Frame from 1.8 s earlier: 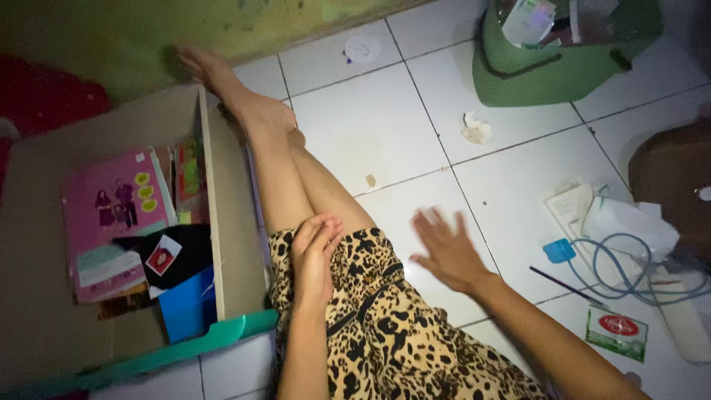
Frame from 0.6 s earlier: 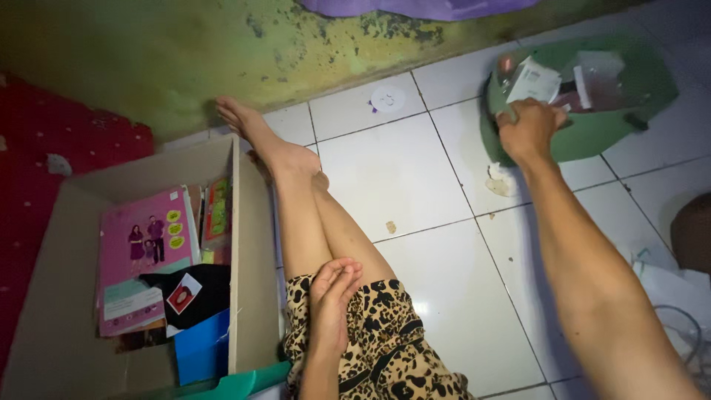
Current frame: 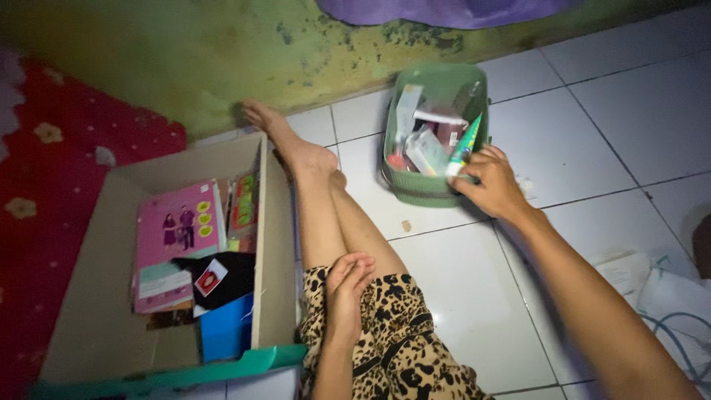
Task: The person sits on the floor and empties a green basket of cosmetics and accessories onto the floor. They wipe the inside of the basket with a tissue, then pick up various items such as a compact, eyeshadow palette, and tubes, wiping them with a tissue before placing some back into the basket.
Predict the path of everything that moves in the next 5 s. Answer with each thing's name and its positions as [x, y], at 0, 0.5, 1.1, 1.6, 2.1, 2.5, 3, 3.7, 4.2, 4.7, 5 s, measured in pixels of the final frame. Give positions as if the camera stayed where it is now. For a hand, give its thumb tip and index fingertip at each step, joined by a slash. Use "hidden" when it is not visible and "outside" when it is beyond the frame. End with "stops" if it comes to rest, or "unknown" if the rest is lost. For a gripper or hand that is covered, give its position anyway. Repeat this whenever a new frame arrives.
green plastic basket: [437, 133] [473, 216] [465, 224] stops
holographic square box: [428, 152] [428, 152] [486, 246] [369, 320] outside stops
round white compact: hidden [455, 255] [455, 255] [455, 255] [460, 262] [493, 225] [426, 226] [370, 293] stops
crumpled white tissue: [524, 187] hidden hidden hidden hidden hidden [520, 196] [512, 208] [373, 305] [375, 265] [373, 262]
left hand: [360, 263]/[365, 255] [367, 272]/[371, 264] [376, 286]/[358, 265] [338, 343]/[353, 286] [401, 363]/[438, 328] [500, 216]/[491, 215] [397, 210]/[440, 204] [332, 282]/[369, 265] [349, 283]/[377, 268] [358, 279]/[380, 263] [354, 280]/[379, 263]
right hand: [453, 183]/[457, 176] [520, 280]/[532, 282] [487, 262]/[490, 227] [394, 372]/[363, 336] [473, 265]/[449, 246] [515, 196]/[512, 211] [537, 194]/[546, 188] [527, 216]/[520, 205] [365, 314]/[355, 295] [378, 291]/[368, 278] [373, 292]/[362, 279]

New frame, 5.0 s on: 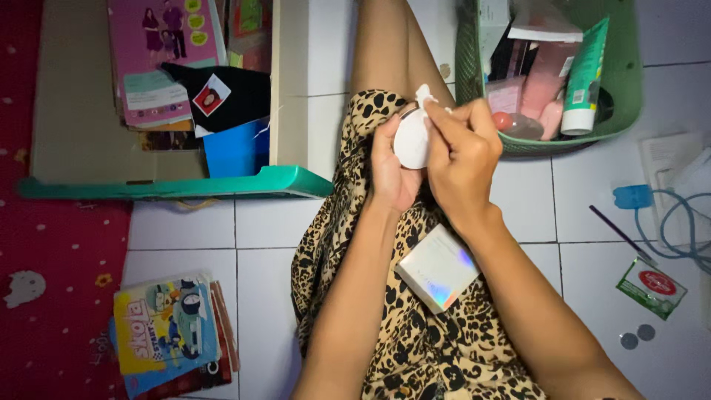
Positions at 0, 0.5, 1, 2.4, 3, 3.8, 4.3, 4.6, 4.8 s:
holographic square box: [439, 269] [439, 269] [439, 269] [439, 269] [445, 257] [409, 211] [424, 208] [417, 202] [419, 204]
round white compact: [413, 140] [421, 137] [404, 132] [440, 139] [524, 157] [445, 226] hidden hidden hidden
crumpled white tissue: [425, 98] [401, 150] [443, 121] hidden hidden [491, 245] [541, 242] [519, 266] [522, 271]
left hand: [391, 119]/[428, 103] [392, 120]/[431, 105] [373, 116]/[409, 96] [410, 112]/[425, 108] [459, 283]/[446, 214] [368, 186]/[400, 176] [388, 188]/[419, 172] [386, 187]/[412, 165] [392, 193]/[414, 166]
right hand: [426, 135]/[418, 114] [410, 154]/[400, 132] [428, 153]/[422, 133] [437, 137]/[439, 119] [540, 170]/[517, 163] [457, 249]/[468, 216] [487, 210]/[492, 210] [465, 248]/[475, 221] [468, 243]/[473, 221]

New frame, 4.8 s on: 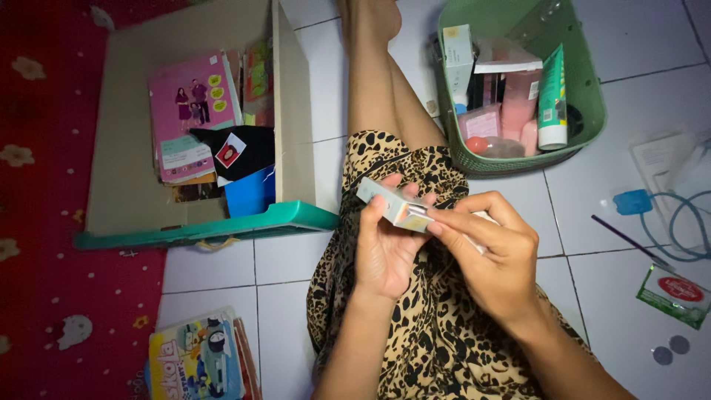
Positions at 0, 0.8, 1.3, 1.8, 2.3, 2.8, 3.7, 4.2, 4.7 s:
green plastic basket: [519, 86] [519, 86] [526, 85] [510, 87] [504, 92] [506, 96] [511, 96] [508, 95] [504, 96]
holographic square box: [398, 207] [528, 224] [505, 213] stops
crumpled white tissue: [475, 240] [563, 238] [552, 228] stops
clear packet with pink contents: [507, 58] [507, 58] [507, 58] [502, 66] outside [596, 188] stops
pink bottle: [519, 102] [519, 102] [519, 102] [519, 102] [519, 102] [519, 102] outside [597, 247] [666, 270]
green tube with white cap: [552, 99] [552, 99] [552, 99] [552, 99] [552, 99] [552, 99] outside [606, 251] hidden
left hand: [375, 200]/[394, 180] [446, 166]/[446, 154] [465, 102]/[443, 80] [437, 111]/[433, 77] [431, 118]/[423, 84] [433, 122]/[427, 85] stops
right hand: [437, 230]/[437, 210] [530, 233]/[541, 223] [525, 227]/[556, 209] [521, 87]/[531, 52] [705, 13]/[687, 26] [636, 150]/[675, 126] outside [582, 205]/[605, 184] [442, 121]/[480, 61]

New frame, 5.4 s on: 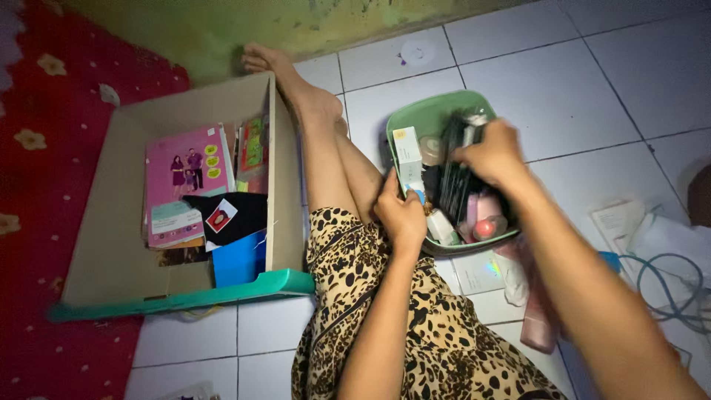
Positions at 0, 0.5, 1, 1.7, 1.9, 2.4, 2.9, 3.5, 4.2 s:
green plastic basket: [453, 172] [464, 174] [459, 175] [465, 173] [466, 174] [463, 179] [453, 157] [446, 159] [453, 160]
long black palette box: [458, 167] [571, 289] [534, 323] stops
black sock: [467, 182] [467, 182] [467, 182] [622, 106] [672, 213] [649, 306] stops
white carton with yellow mark: [408, 154] [408, 154] [408, 154] [408, 154] [408, 154] [408, 154] [408, 154] [408, 154] [524, 275]
left hand: [411, 192]/[400, 166] [413, 195]/[402, 169] [415, 195]/[403, 167] [415, 193]/[404, 165] [416, 193]/[403, 165] [412, 197]/[400, 169] [397, 189]/[386, 159] [399, 203]/[386, 171] [402, 204]/[388, 171]
right hand: [456, 158]/[471, 148] [564, 254]/[571, 222] [481, 177]/[491, 166] outside/[710, 163] [654, 247]/[655, 248] [498, 149]/[515, 139] [496, 126]/[505, 134] [464, 153]/[492, 127] [521, 268]/[531, 250]

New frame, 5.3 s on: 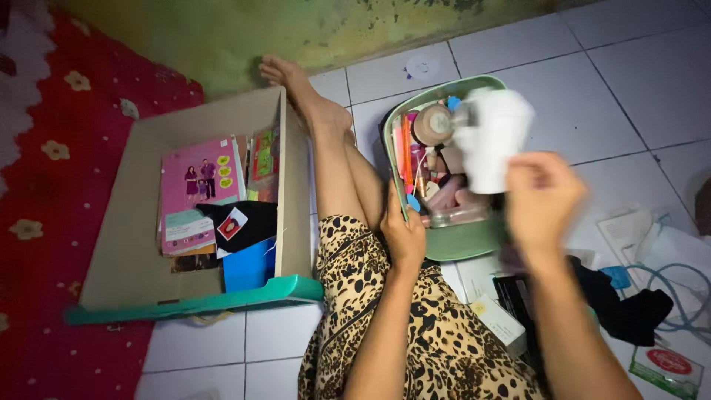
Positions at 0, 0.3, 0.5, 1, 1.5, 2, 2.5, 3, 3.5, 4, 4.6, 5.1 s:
green plastic basket: [447, 169] [454, 167] [457, 168] [461, 162] [453, 166] [454, 165] [454, 159] [472, 156] [463, 158] [455, 164] stops
white face mask: [494, 136] [672, 185] [654, 195] stops
orange utility knife: [404, 150] [404, 150] [404, 150] [401, 134] [581, 190] [568, 218] stops
clear bottle with blue cap: [458, 111] [458, 111] [458, 111] [458, 111] [458, 111] [471, 115] [508, 178] [460, 275] stops
small pale pink box: [452, 159] [452, 159] [452, 159] [452, 159] [452, 159] [452, 159] [452, 159] [452, 159] [447, 152] [506, 282] [504, 302] [504, 302]
round beige jar: [433, 124] [433, 124] [433, 124] [433, 124] [433, 124] [433, 124] [433, 124] [433, 124] [433, 124] [433, 124] [432, 126] [419, 149]
right hand: [519, 172]/[517, 168] [679, 193]/[692, 190] [542, 157]/[556, 146] [399, 152]/[408, 152] [593, 182]/[593, 198] [493, 133]/[495, 119] [496, 186]/[511, 151] [505, 238]/[513, 220] [442, 164]/[456, 143] [496, 299]/[486, 263] [419, 150]/[441, 105] [407, 169]/[424, 127]

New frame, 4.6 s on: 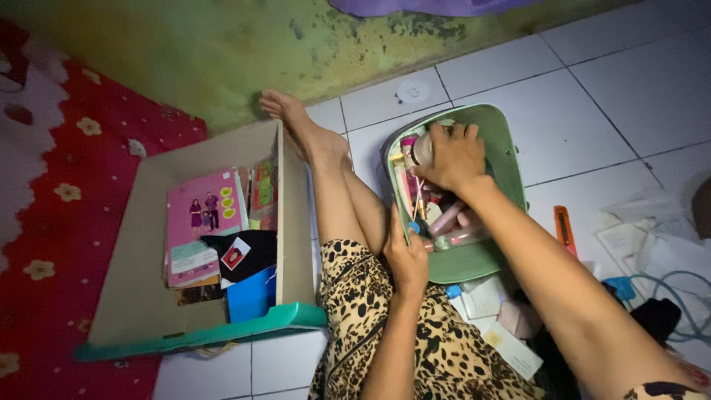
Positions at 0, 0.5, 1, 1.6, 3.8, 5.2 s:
green plastic basket: [455, 191] [452, 190] [460, 198] [462, 198] [435, 195] [435, 195]
round beige jar: [427, 149] [416, 171] [424, 179] [431, 215] hidden hidden
folded white paper: [466, 154] [466, 154] [466, 154] [473, 189] hidden hidden
black strap: [487, 173] [487, 173] [487, 173] [487, 173] [345, 240] [372, 310]
left hand: [409, 231]/[392, 202] [407, 230]/[389, 200] [410, 231]/[396, 202] [413, 233]/[397, 205] [387, 268]/[380, 257] [330, 347]/[320, 323]
right hand: [416, 173]/[434, 128] [405, 192]/[420, 150] [414, 199]/[424, 155] [486, 241]/[493, 239] [384, 190]/[365, 206] [418, 303]/[402, 293]

